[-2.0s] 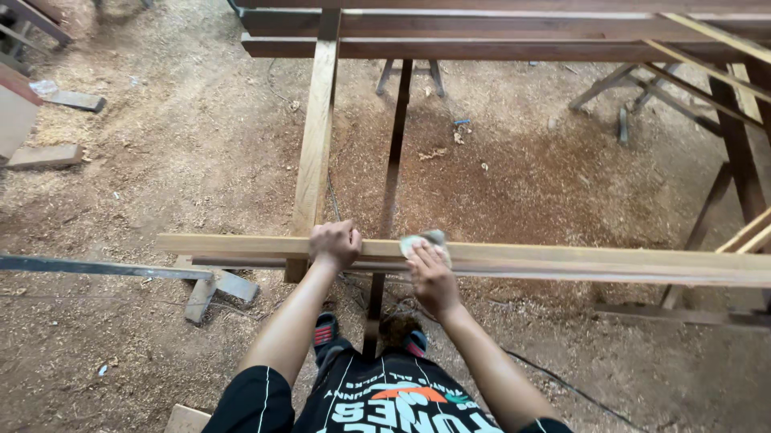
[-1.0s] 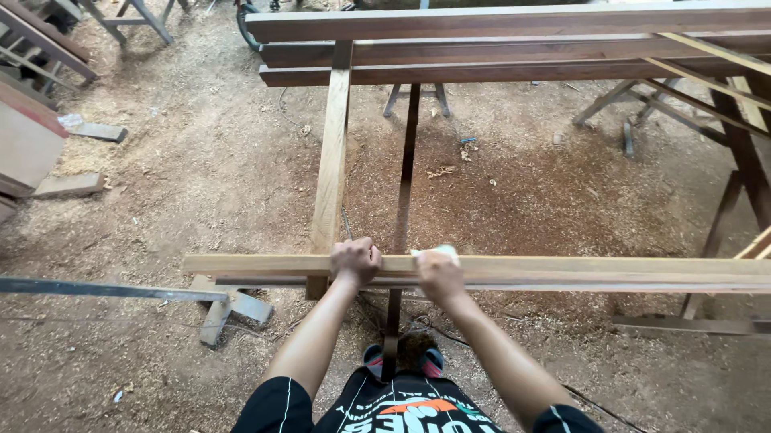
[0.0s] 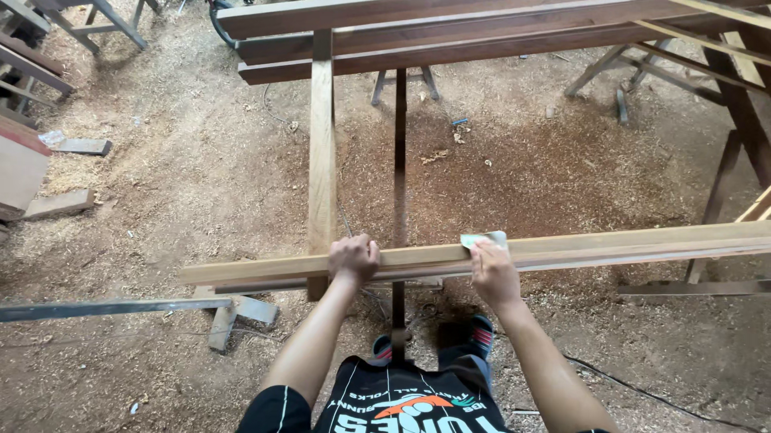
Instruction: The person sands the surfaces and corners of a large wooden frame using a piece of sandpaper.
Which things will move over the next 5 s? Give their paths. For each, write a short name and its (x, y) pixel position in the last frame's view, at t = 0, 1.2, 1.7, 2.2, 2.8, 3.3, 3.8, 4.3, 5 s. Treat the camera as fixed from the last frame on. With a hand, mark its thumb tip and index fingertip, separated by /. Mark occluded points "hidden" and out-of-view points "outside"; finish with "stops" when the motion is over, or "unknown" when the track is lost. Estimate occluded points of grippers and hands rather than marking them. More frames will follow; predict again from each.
pale green piece of sandpaper: (484, 243) (573, 234) (577, 238) (573, 235) (589, 229) (583, 230) (602, 231) (643, 223) (696, 217)
left hand: (371, 243)/(368, 253) (464, 235)/(459, 241) (467, 233)/(463, 240) (468, 234)/(463, 244) (473, 232)/(467, 237) (479, 232)/(469, 233) (579, 217)/(575, 208) (594, 225)/(581, 217) (586, 223)/(578, 223)
right hand: (472, 248)/(467, 251) (566, 247)/(552, 241) (569, 257)/(557, 247) (568, 248)/(557, 248) (581, 240)/(571, 242) (576, 243)/(563, 241) (593, 240)/(581, 238) (636, 235)/(626, 241) (693, 230)/(678, 243)

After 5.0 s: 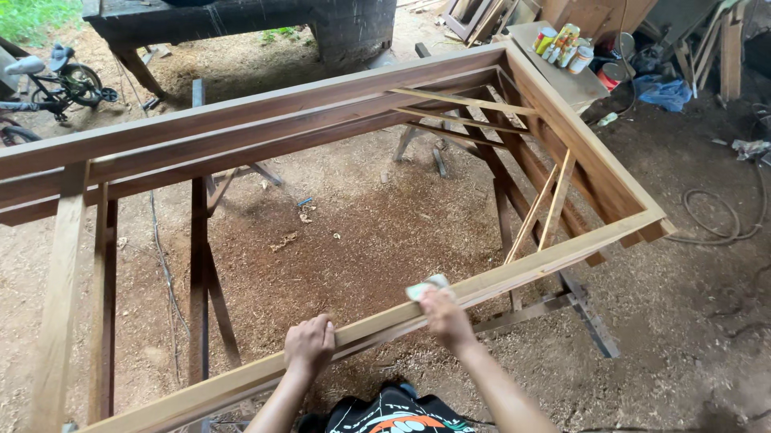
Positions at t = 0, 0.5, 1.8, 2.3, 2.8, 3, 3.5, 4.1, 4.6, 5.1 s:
pale green piece of sandpaper: (429, 289) (405, 303) (427, 295) (472, 273) (533, 249) (483, 275) (521, 255) (535, 255) (491, 271) (486, 273)
left hand: (328, 324)/(329, 322) (325, 321)/(323, 325) (329, 323)/(325, 330) (417, 286)/(411, 278) (439, 282)/(424, 281) (439, 281)/(425, 280) (437, 280)/(425, 287) (440, 279)/(431, 288) stops
right hand: (426, 303)/(424, 315) (407, 315)/(398, 315) (423, 314)/(417, 306) (468, 288)/(461, 289) (526, 257)/(518, 259) (484, 284)/(482, 296) (517, 268)/(511, 270) (531, 267)/(525, 265) (489, 285)/(480, 283) (487, 287)/(477, 284)

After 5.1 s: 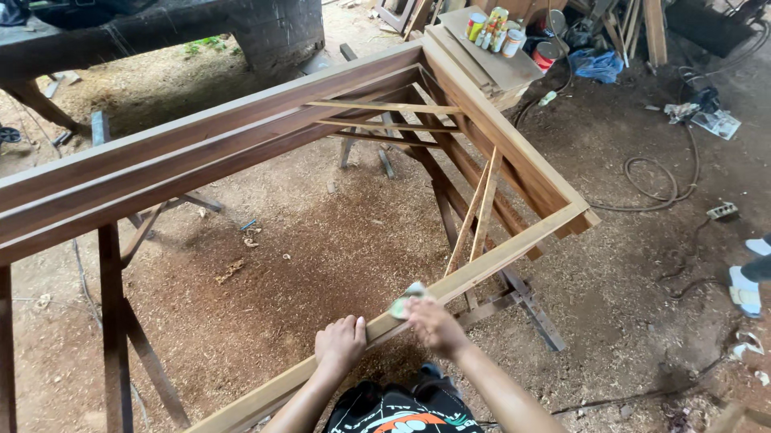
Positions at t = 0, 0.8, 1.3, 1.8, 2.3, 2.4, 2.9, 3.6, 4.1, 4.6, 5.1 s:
pale green piece of sandpaper: (408, 302) (488, 250) (483, 255) (497, 251) (493, 257) (506, 247) (483, 262) (498, 247) (494, 247) (511, 251) (545, 229)
left hand: (362, 319)/(354, 330) (420, 292)/(411, 285) (445, 275)/(431, 274) (441, 273)/(431, 282) (440, 274)/(430, 285) (440, 274)/(429, 286) (441, 275)/(432, 286) (445, 276)/(435, 288) (444, 275)/(434, 285) (463, 253)/(456, 253) (507, 234)/(488, 237)
right hand: (409, 318)/(402, 314) (486, 263)/(477, 263) (488, 265)/(478, 267) (503, 261)/(490, 267) (494, 272)/(484, 270) (512, 258)/(503, 264) (492, 274)/(479, 276) (503, 255)/(486, 260) (500, 258)/(490, 259) (518, 261)/(506, 261) (551, 239)/(541, 238)

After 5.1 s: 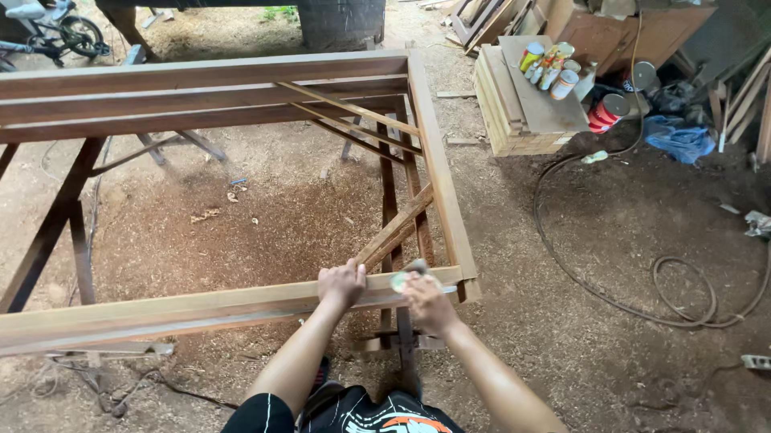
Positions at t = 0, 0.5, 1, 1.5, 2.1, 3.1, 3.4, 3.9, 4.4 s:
pale green piece of sandpaper: (410, 278) (442, 270) (457, 263) (467, 259) (471, 263) (458, 221) (459, 240) (464, 253) (469, 263)
left hand: (362, 267)/(354, 264) (363, 268)/(356, 266) (364, 268)/(356, 274) (363, 267)/(355, 277) (363, 268)/(355, 280) (427, 255)/(415, 261) (427, 256)/(418, 265) stops
right hand: (408, 291)/(404, 286) (441, 284)/(437, 278) (452, 276)/(448, 268) (459, 265)/(460, 258) (461, 267)/(465, 258) (456, 234)/(451, 227) (457, 251)/(450, 245) (461, 268)/(457, 260) (464, 274)/(461, 266)

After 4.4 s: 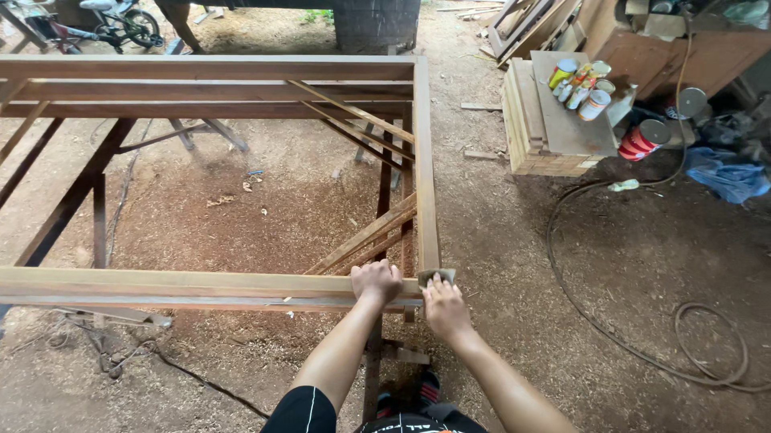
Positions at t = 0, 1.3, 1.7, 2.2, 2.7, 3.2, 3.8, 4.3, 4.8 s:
pale green piece of sandpaper: (436, 279) (428, 220) (429, 211) (428, 195) (428, 161) (423, 135) (421, 126) (417, 116) (417, 95)
left hand: (393, 267)/(385, 277) (446, 245)/(416, 232) (448, 248)/(421, 232) (440, 250)/(420, 231) (434, 260)/(415, 236) (417, 251)/(409, 235) (428, 182)/(406, 178) (428, 181)/(408, 181) (435, 135)/(415, 129)
right hand: (427, 290)/(429, 281) (438, 238)/(427, 228) (433, 225)/(424, 220) (435, 206)/(421, 199) (436, 165)/(422, 166) (430, 141)/(421, 143) (428, 137)/(419, 136) (425, 125)/(415, 126) (424, 103)/(415, 105)

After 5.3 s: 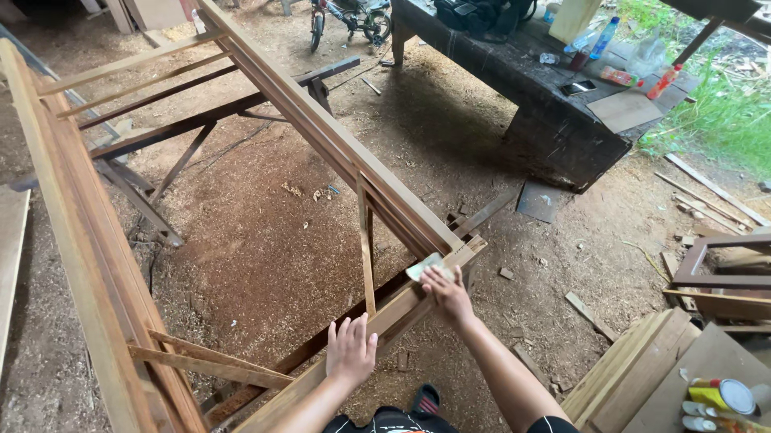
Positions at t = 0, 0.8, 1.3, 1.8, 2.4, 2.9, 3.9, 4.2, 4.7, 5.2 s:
pale green piece of sandpaper: (429, 269) (427, 279) (449, 266) (462, 247) (453, 238) (443, 224) (414, 203) (435, 202) (428, 208) (427, 205)
left hand: (373, 335)/(363, 313) (416, 290)/(404, 273) (418, 289)/(407, 275) (420, 287)/(408, 276) (411, 297)/(400, 286) (408, 298)/(393, 289) (458, 227)/(438, 225) (454, 223)/(431, 229) (450, 233)/(427, 235) (453, 231)/(431, 233)
right hand: (424, 286)/(418, 277) (431, 297)/(423, 291) (453, 283)/(446, 276) (463, 265)/(456, 257) (459, 256)/(451, 248) (450, 240)/(440, 232) (429, 214)/(413, 211) (452, 205)/(437, 209) (446, 205)/(431, 216) (444, 210)/(426, 214)

